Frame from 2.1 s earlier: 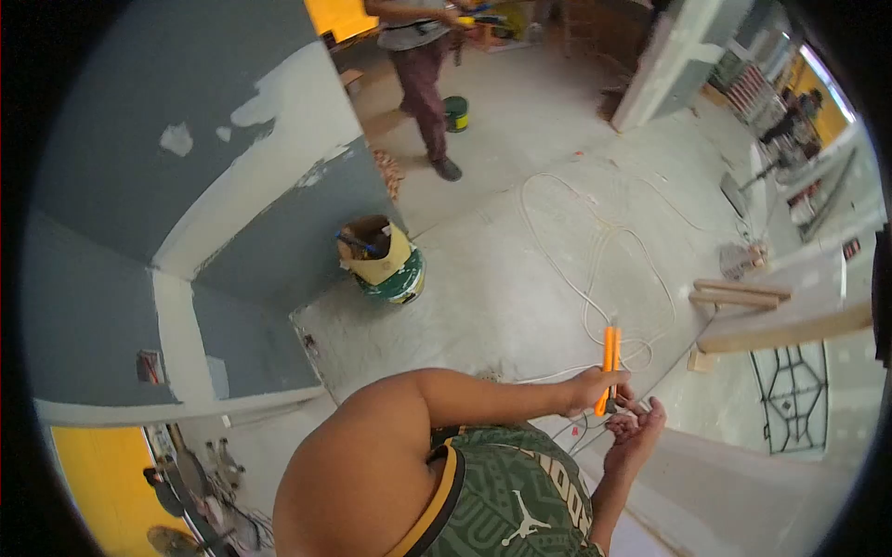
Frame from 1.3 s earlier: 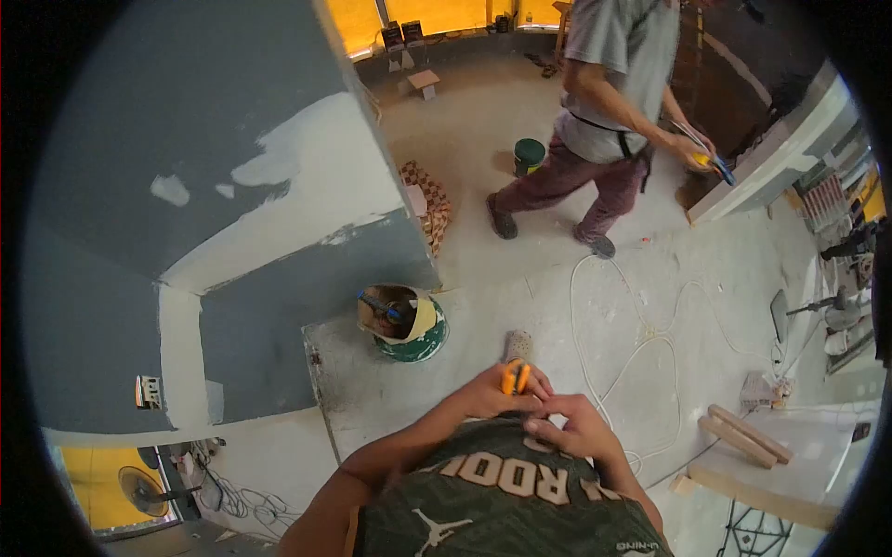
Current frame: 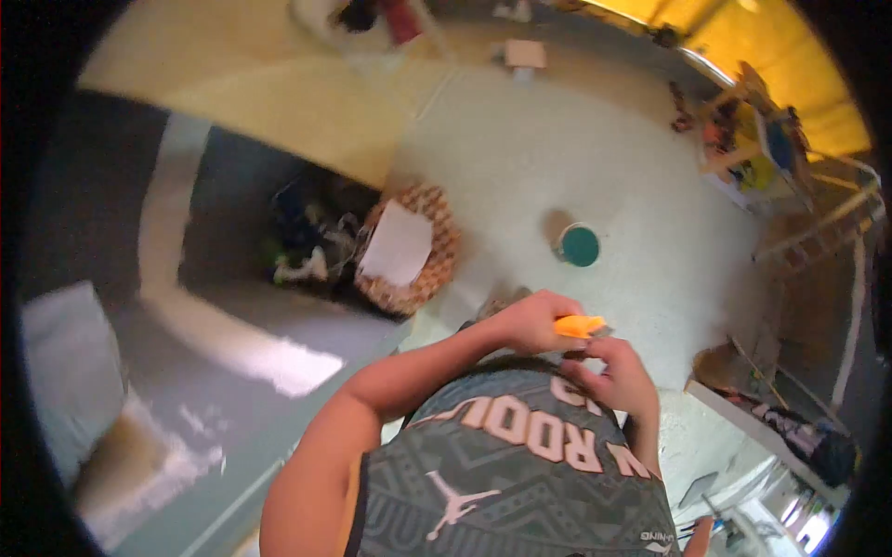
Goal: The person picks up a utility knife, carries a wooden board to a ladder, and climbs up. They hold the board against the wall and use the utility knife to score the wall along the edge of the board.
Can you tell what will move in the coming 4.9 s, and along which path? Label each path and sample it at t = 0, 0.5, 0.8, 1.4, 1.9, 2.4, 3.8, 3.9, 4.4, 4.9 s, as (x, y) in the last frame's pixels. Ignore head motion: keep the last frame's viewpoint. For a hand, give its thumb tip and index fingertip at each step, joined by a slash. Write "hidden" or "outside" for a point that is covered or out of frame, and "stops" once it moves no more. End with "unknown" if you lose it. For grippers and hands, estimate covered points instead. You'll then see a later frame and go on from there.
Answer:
orange utility knife: (581, 327) (655, 103) (696, 77) (711, 171) (726, 125) (731, 99) (725, 69) (728, 73) (682, 152) (672, 168)
left hand: (579, 346)/(577, 330) (670, 99)/(664, 108) (596, 93)/(589, 97) (625, 19)/(618, 24) (684, 36)/(678, 38) (696, 35)/(691, 35) (685, 30)/(682, 32) (688, 32)/(685, 34) (736, 94)/(731, 94) (760, 172)/(753, 168)
right hand: (568, 368)/(569, 353) (672, 130)/(659, 126) (703, 87)/(695, 89) (710, 173)/(708, 177) (728, 128)/(725, 131) (733, 98)/(732, 107) (727, 68)/(729, 76) (730, 73)/(731, 82) (680, 145)/(673, 140) (674, 165)/(669, 164)

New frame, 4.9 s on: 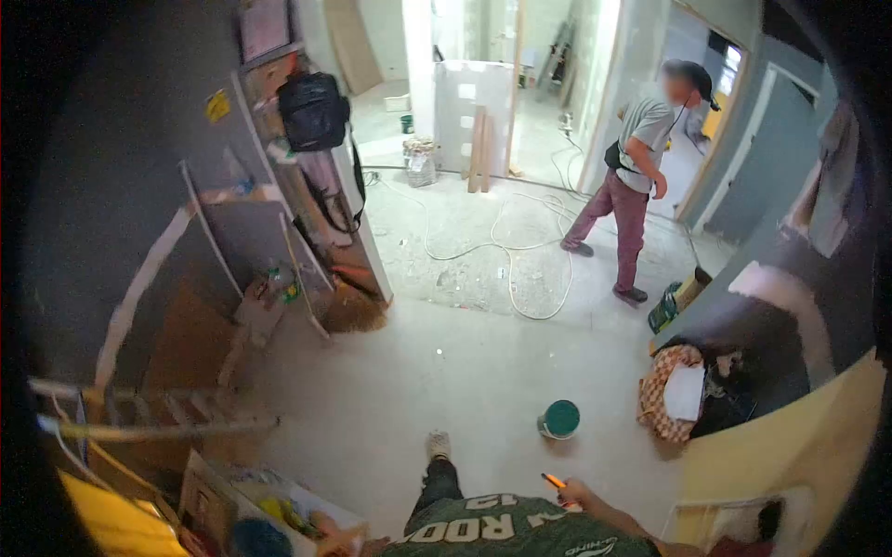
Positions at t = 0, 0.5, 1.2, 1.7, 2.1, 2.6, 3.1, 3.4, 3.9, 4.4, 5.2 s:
orange utility knife: (556, 482) (536, 334) (568, 255) (531, 172) (501, 129) (488, 115) (486, 118) (477, 127) (450, 152) (415, 162) (290, 221)
wooden board: (486, 153) (486, 153) (486, 153) (486, 153) (486, 153) (487, 152) (488, 155) (474, 160) (446, 211) (459, 298) (398, 376)
left hand: (364, 519)/(370, 524) (384, 296)/(384, 302) (429, 250)/(425, 260) (444, 154)/(442, 160) (419, 169)/(418, 176) (454, 140)/(451, 147) (452, 135)/(454, 143) (466, 163)/(467, 172) (474, 193)/(476, 201) (479, 195)/(452, 210) (331, 216)/(310, 228)
right hand: (556, 485)/(556, 487) (541, 343)/(540, 349) (573, 258)/(576, 262) (529, 173)/(537, 177) (505, 129)/(505, 130) (488, 115)/(489, 110) (488, 119)/(489, 115) (480, 127)/(480, 126) (452, 151)/(445, 152) (417, 165)/(415, 173) (291, 219)/(282, 223)

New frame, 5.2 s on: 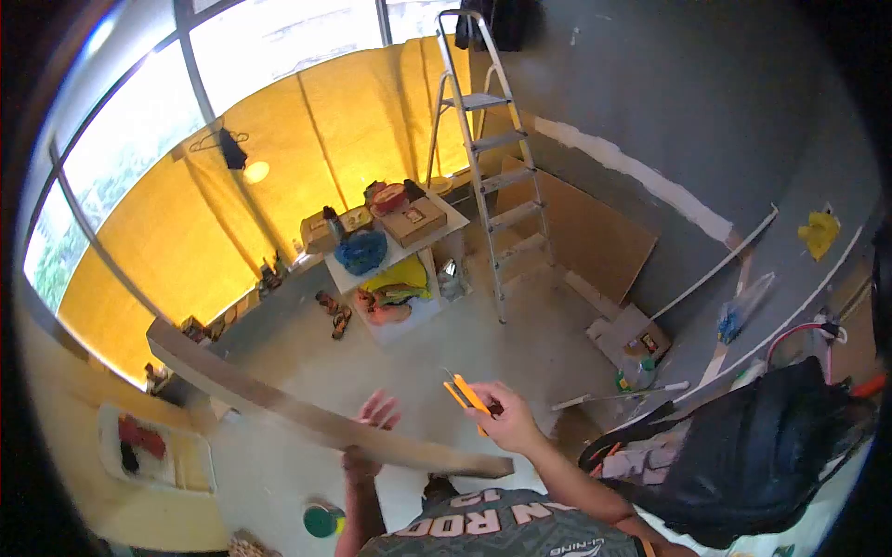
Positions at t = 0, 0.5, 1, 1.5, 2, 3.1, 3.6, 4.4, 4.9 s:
orange utility knife: (468, 400) (375, 293) (347, 270) (403, 201) (438, 152) (351, 69) (368, 45) (397, 9) outside
wooden board: (318, 425) (316, 317) (286, 311) (327, 229) (369, 187) (321, 100) (343, 72) (385, 28) outside
left hand: (351, 442)/(369, 412) (352, 296)/(365, 286) (338, 267)/(333, 265) (395, 193)/(390, 194) (429, 143)/(426, 152) (349, 55)/(332, 59) unknown
right hand: (470, 402)/(473, 386) (388, 264)/(395, 263) (534, 186)/(526, 183) (560, 151)/(555, 149) (542, 98)/(536, 98) (509, 50)/(508, 45) unknown

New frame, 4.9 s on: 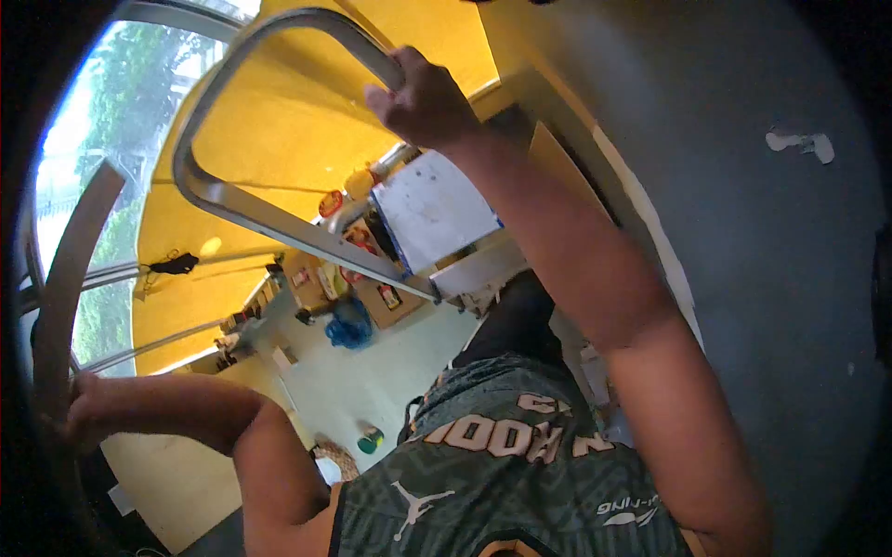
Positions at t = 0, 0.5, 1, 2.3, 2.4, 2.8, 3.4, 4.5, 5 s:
orange utility knife: (87, 314) hidden hidden (148, 108) (154, 106) (138, 110) (132, 108) (152, 117) (150, 122)
wooden board: (59, 327) hidden (60, 197) (169, 61) (181, 51) (166, 45) (163, 46) (156, 88) (150, 105)
black jacket on a hanger: outside outside outside outside outside hidden hidden (76, 143) (76, 156)
right hand: (372, 85)/(390, 65) (372, 77)/(387, 73) (393, 96)/(411, 83) unknown

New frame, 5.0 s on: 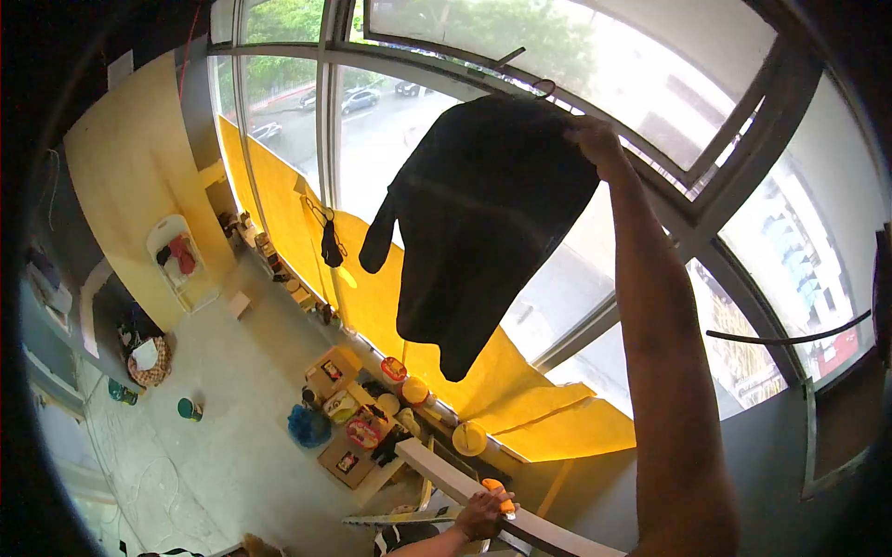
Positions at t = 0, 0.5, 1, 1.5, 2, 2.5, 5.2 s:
wooden board: (509, 515) (510, 513) (510, 511) (509, 509) (532, 524) (536, 520) (562, 460)
black jacket on a hanger: (481, 223) (491, 232) (476, 232) (483, 247) stops
left hand: (505, 515)/(519, 502) (505, 513)/(520, 498) (505, 511)/(520, 496) (502, 509)/(515, 494) (523, 524)/(533, 510) (520, 519)/(527, 507) (530, 463)/(543, 443)
right hand: (562, 129)/(561, 114) (544, 133)/(545, 117) (532, 139)/(537, 123) (573, 220)/(595, 188) outside unknown

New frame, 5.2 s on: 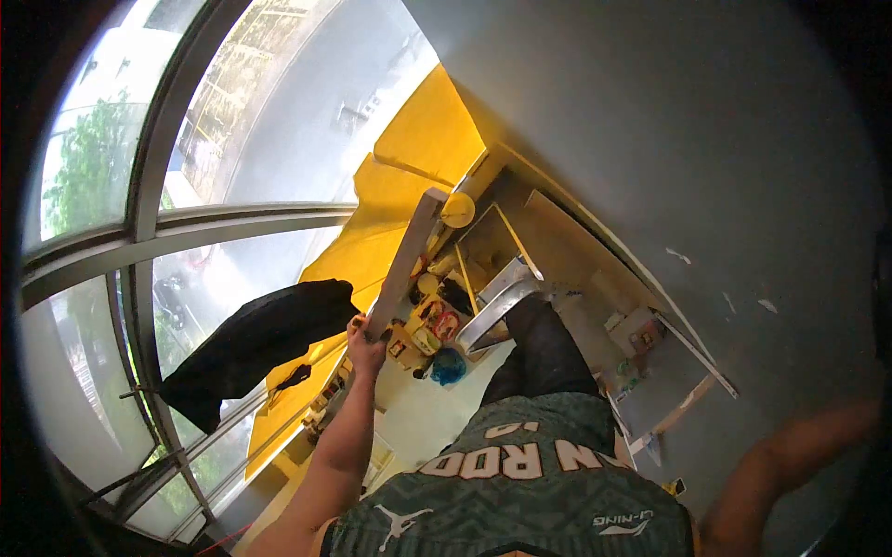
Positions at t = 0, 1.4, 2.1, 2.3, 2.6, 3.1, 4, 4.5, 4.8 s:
wooden board: (397, 276) (391, 279) (442, 213) (443, 204) (440, 199) (443, 212) (449, 233) (455, 222) (474, 225)
left hand: (388, 327)/(372, 310) (380, 353)/(363, 328) (417, 277)/(396, 244) (411, 259)/(398, 229) (407, 255)/(393, 226) unknown

